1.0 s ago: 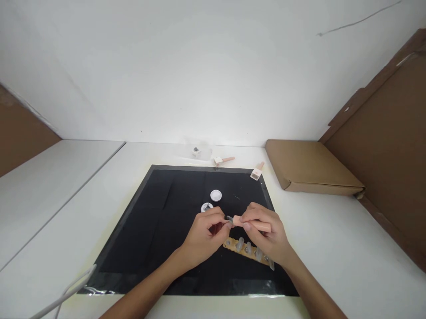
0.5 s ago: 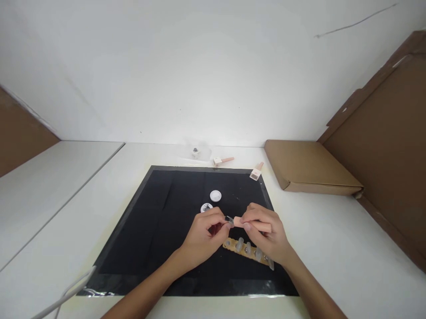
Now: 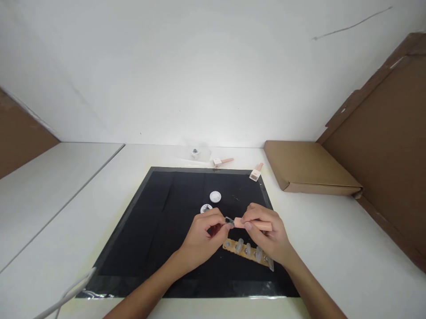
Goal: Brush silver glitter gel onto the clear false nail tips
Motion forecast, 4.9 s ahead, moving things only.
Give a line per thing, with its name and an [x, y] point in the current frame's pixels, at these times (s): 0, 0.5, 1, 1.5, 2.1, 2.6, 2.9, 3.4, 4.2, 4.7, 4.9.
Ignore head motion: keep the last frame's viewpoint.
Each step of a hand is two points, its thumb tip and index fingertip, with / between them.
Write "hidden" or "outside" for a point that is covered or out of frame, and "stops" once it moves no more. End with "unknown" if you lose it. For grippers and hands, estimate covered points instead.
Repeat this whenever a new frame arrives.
pink-handled gel brush: [252, 225] [252, 224] [252, 223] [260, 218] [256, 219] [253, 223] [255, 220] [254, 222] [252, 222] [262, 212] [267, 219]
clear false nail tip on a small stand: [229, 223] [226, 218] [225, 218] [225, 219] [231, 225] [235, 227] [236, 231] [237, 230] [239, 235] [233, 222] [230, 217]
left hand: [227, 223]/[226, 237] [225, 221]/[226, 235] [225, 219]/[224, 236] [225, 218]/[229, 224] [225, 223]/[233, 228] [226, 226]/[234, 229] [228, 229]/[235, 230] [229, 229]/[235, 232] [232, 231]/[237, 235] [227, 223]/[234, 227] [226, 220]/[232, 221]
right hand: [245, 221]/[244, 230] [245, 220]/[245, 228] [244, 220]/[243, 228] [262, 213]/[253, 218] [251, 218]/[249, 224] [243, 222]/[248, 235] [245, 218]/[246, 228] [243, 219]/[248, 230] [241, 220]/[243, 230] [262, 214]/[256, 214] [268, 222]/[260, 219]

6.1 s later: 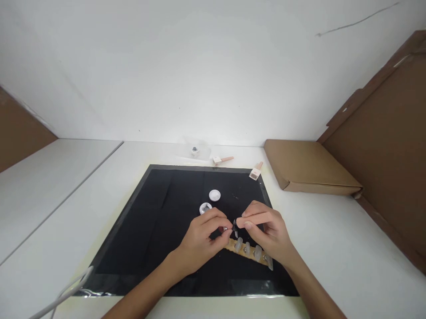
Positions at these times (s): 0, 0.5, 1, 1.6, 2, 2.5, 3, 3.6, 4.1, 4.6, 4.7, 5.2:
pink-handled gel brush: [252, 220] [253, 217] [252, 222] [251, 220] [257, 213] [258, 208] [252, 218] [252, 221] [259, 222] [259, 224] [260, 222] [254, 228]
clear false nail tip on a small stand: [235, 229] [236, 231] [234, 226] [236, 227] [235, 229] [235, 231] [230, 225] [229, 220] [226, 216] [229, 219] stops
left hand: [227, 227]/[233, 230] [229, 228]/[233, 233] [228, 226]/[231, 232] [230, 227]/[232, 231] [229, 229]/[232, 234] [230, 230]/[232, 234] [233, 223]/[234, 230] [233, 221]/[229, 230] [231, 217]/[226, 230] [233, 220]/[227, 232] stops
right hand: [245, 221]/[244, 231] [244, 220]/[243, 228] [242, 225]/[248, 237] [240, 222]/[246, 232] [246, 215]/[249, 223] [251, 210]/[247, 213] [249, 220]/[244, 225] [248, 223]/[238, 222] [253, 222]/[242, 227] [252, 223]/[242, 234] [253, 222]/[243, 227] [245, 224]/[242, 233]

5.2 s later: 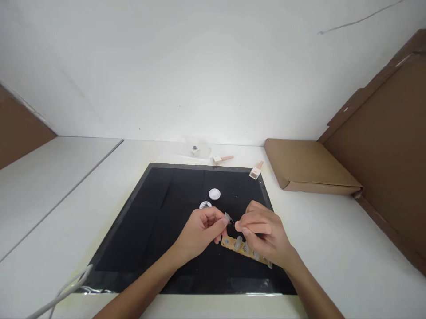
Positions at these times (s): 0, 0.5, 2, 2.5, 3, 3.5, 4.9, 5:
pink-handled gel brush: [252, 228] [251, 225] [258, 216] [258, 212] [259, 211] [258, 211] stops
clear false nail tip on a small stand: [228, 218] [228, 218] [224, 222] [221, 213] [220, 210] [218, 211] [223, 215] [224, 216]
left hand: [231, 222]/[225, 230] [232, 222]/[225, 230] [226, 220]/[229, 228] [222, 210]/[224, 222] [223, 212]/[225, 219] [225, 213]/[226, 217] [229, 219]/[230, 231] [230, 220]/[232, 231]
right hand: [243, 224]/[240, 233] [242, 222]/[234, 228] [255, 217]/[251, 220] [257, 212]/[254, 219] [257, 210]/[253, 218] [254, 209]/[251, 217] [252, 210]/[246, 217] [252, 212]/[247, 218]

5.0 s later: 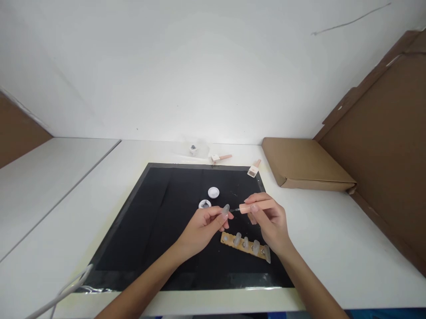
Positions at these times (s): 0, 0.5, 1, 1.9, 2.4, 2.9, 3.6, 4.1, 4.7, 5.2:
pink-handled gel brush: [255, 206] [249, 212] [250, 217] [252, 218] [249, 218] [255, 216] [256, 216] [259, 207] [254, 216] [259, 213]
clear false nail tip on a small stand: [226, 211] [226, 214] [225, 213] [225, 213] [227, 214] [228, 215] [230, 216] stops
right hand: [252, 206]/[247, 211] [244, 212]/[233, 217] [244, 216]/[235, 221] [246, 217]/[236, 220] [243, 218]/[236, 220] [248, 214]/[246, 225] [254, 219]/[241, 228] [253, 205]/[242, 211] [245, 212]/[241, 230] [251, 207]/[243, 225]

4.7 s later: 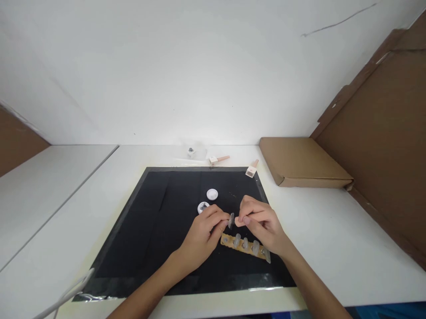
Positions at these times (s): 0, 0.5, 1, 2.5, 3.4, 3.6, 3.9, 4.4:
clear false nail tip on a small stand: [231, 220] [228, 219] [232, 222] [224, 217] [225, 224] [226, 224] [222, 223] [224, 213]
right hand: [241, 215]/[238, 233] [247, 210]/[239, 228] [243, 209]/[238, 222] [238, 215]/[235, 219] [241, 219]/[235, 222] [240, 215]/[235, 222] [246, 211]/[239, 218] [238, 217]/[231, 219]

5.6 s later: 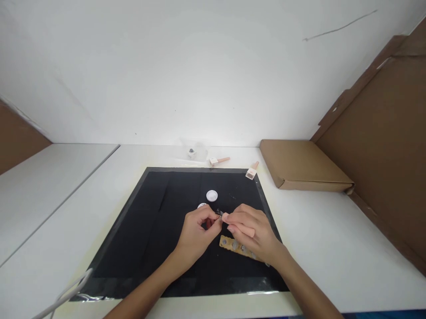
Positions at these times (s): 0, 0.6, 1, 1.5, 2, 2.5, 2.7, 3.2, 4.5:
pink-handled gel brush: [237, 224] [240, 223] [243, 219] [247, 222] [242, 225] [245, 222] [248, 224] [258, 209] [283, 204]
clear false nail tip on a small stand: [220, 214] [218, 212] [215, 210] [212, 209] [216, 211] [218, 215] [219, 216] [221, 219] [234, 246]
left hand: [222, 218]/[218, 230] [217, 215]/[216, 226] [216, 214]/[215, 223] [215, 214]/[216, 218] [219, 215]/[221, 222] [219, 220]/[221, 226] [219, 221]/[221, 226] [224, 220]/[228, 224] [236, 247]/[240, 253]
right hand: [231, 224]/[223, 223] [232, 220]/[226, 222] [237, 218]/[231, 219] [240, 217]/[234, 223] [236, 219]/[230, 227] [238, 219]/[233, 223] [238, 219]/[232, 228] [255, 200]/[246, 215] [281, 194]/[277, 202]

